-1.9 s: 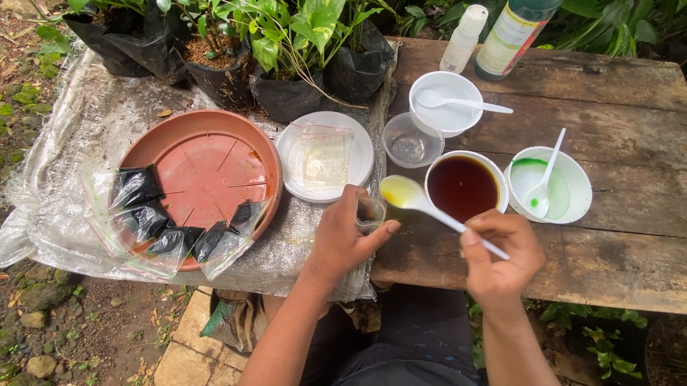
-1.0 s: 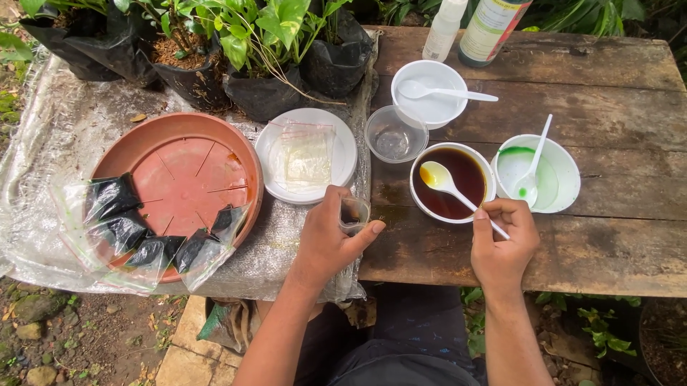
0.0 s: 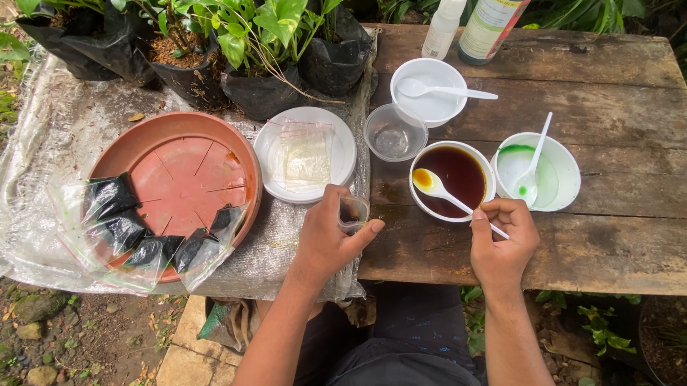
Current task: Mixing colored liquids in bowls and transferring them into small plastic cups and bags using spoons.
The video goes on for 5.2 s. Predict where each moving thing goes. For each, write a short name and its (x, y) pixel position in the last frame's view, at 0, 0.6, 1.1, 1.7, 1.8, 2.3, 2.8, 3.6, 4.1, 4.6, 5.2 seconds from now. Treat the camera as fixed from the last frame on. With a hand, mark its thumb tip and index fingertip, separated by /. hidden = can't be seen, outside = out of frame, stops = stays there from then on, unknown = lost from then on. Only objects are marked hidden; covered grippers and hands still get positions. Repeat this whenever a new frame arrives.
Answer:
white plastic spoon with yellow stain: (457, 203) (456, 201) (409, 221) (422, 216) (447, 198) (469, 189) (462, 197) (462, 202) (468, 200) (436, 208) (409, 219)
right hand: (485, 206)/(487, 206) (486, 208)/(490, 210) (439, 228)/(442, 231) (452, 229)/(454, 227) (478, 208)/(483, 207) (491, 205)/(492, 201) (484, 207)/(487, 204) (484, 211)/(488, 207) (497, 208)/(502, 204) (469, 215)/(474, 215) (438, 226)/(442, 229)

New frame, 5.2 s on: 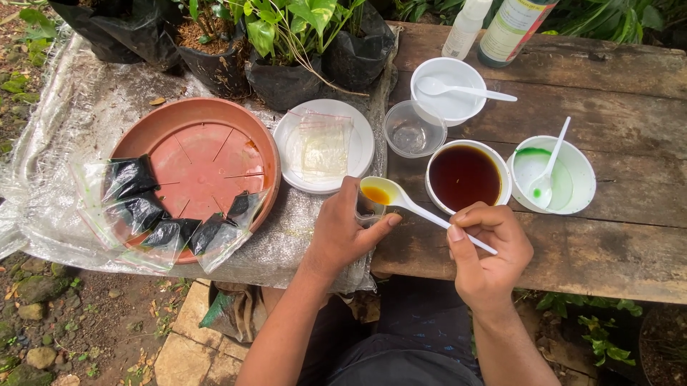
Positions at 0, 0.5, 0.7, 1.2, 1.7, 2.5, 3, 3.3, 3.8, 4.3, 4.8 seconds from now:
white plastic spoon with yellow stain: (425, 213) (421, 221) (435, 209) (483, 189) (476, 194) (475, 200) (480, 202) (447, 207) (428, 216) (425, 215) (425, 204)
right hand: (454, 222)/(457, 225) (449, 227)/(454, 227) (464, 221)/(465, 219) (503, 204)/(506, 200) (498, 202)/(501, 199) (498, 206)/(503, 202) (513, 209)/(517, 211) (480, 212)/(483, 211) (459, 222)/(464, 222) (452, 222)/(457, 222) (459, 214)/(449, 212)

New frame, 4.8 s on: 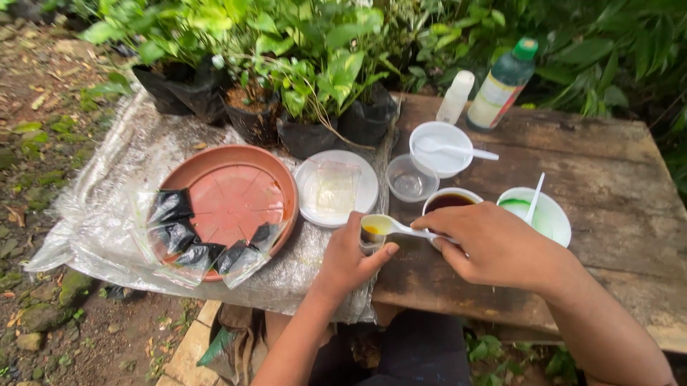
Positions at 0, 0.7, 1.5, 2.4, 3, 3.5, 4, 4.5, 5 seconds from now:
white plastic spoon with yellow stain: (413, 232) (464, 193) (474, 200) (474, 201) (470, 199) (427, 209) (407, 210) (404, 213) (421, 203)
right hand: (440, 240)/(433, 239) (471, 193)/(479, 198) (473, 195)/(492, 200) (472, 197)/(493, 202) (470, 194)/(496, 203) (431, 201)/(444, 212) (411, 205)/(422, 210) (415, 210)/(422, 209) (428, 202)/(438, 203)

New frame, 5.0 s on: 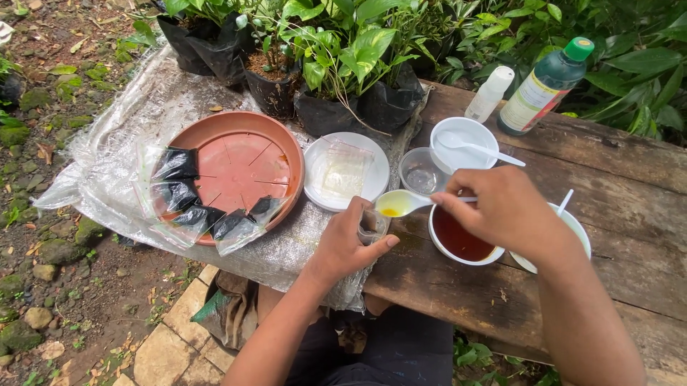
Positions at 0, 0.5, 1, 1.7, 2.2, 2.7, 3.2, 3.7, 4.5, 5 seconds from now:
white plastic spoon with yellow stain: (429, 200) (488, 204) (486, 205) (484, 207) (493, 197) (449, 195) (415, 210) (416, 208) (491, 213) (481, 217)
small clear zip bag of brown liquid: (371, 225) (371, 225) (370, 225) (371, 225) (370, 226) (372, 226) (371, 230) (366, 225) (233, 231) (231, 229)
left hand: (397, 240)/(373, 217) (396, 238)/(372, 220) (396, 239)/(372, 219) (397, 239)/(372, 220) (396, 239)/(372, 218) (397, 239)/(373, 218) (397, 239)/(374, 216) (394, 239)/(367, 218) (142, 202)/(265, 190) (148, 215)/(276, 182)
right hand: (436, 201)/(448, 203) (489, 201)/(527, 207) (487, 200)/(519, 206) (482, 202)/(510, 211) (498, 190)/(535, 199) (458, 188)/(474, 205) (423, 207)/(434, 210) (431, 210)/(434, 212) (493, 210)/(528, 214) (493, 212)/(516, 211)

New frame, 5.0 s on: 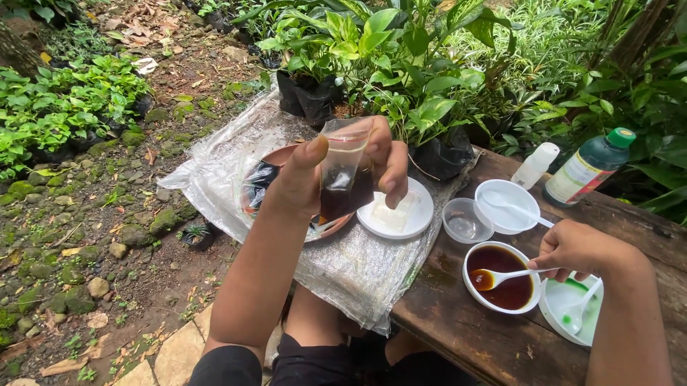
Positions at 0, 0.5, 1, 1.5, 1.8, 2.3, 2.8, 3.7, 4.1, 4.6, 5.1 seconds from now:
clean white plastic spoon: (521, 211) (521, 211) (521, 212) (528, 212) (537, 210) (547, 210) (552, 202) (461, 238) (443, 247) stops
small clear zip bag of brown liquid: (346, 172) (355, 207) (388, 245) (391, 248) (393, 250) stops
left hand: (323, 146)/(369, 158) (356, 188)/(358, 185) (407, 251)/(394, 245) (409, 255)/(396, 248) (411, 256)/(398, 249) (412, 257)/(397, 250) (412, 257)/(400, 251) (417, 266)/(400, 248) stops
right hand: (526, 266)/(549, 268) (524, 220)/(541, 211) (535, 224)/(540, 217) (545, 221)/(543, 225) (551, 219)/(548, 229) (567, 218)/(558, 224) (589, 216)/(570, 219) (500, 243)/(486, 245) (488, 258)/(470, 260) (494, 273)/(467, 261) (494, 274)/(472, 265)

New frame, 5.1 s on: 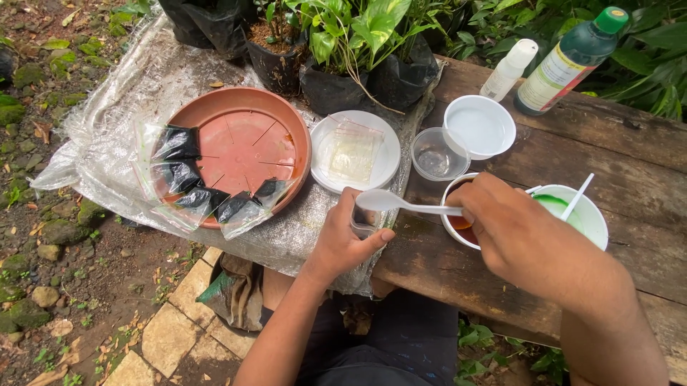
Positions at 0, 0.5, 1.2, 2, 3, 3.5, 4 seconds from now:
clean white plastic spoon: (422, 208) (514, 129) (496, 138) stops
small clear zip bag of brown liquid: (365, 220) (367, 219) (420, 240) (430, 243) (308, 177) (214, 111) (207, 106)
left hand: (393, 234)/(369, 212) (390, 232)/(369, 210) (406, 240)/(394, 216) (399, 221)/(392, 225) (308, 146)/(305, 149) (218, 93)/(213, 98) (68, 20)/outside
right hand: (482, 227)/(457, 222) (548, 138)/(535, 135) (407, 264)/(414, 231) (440, 220)/(439, 224) (450, 241)/(446, 223) (477, 230)/(464, 208) (482, 218)/(481, 170)

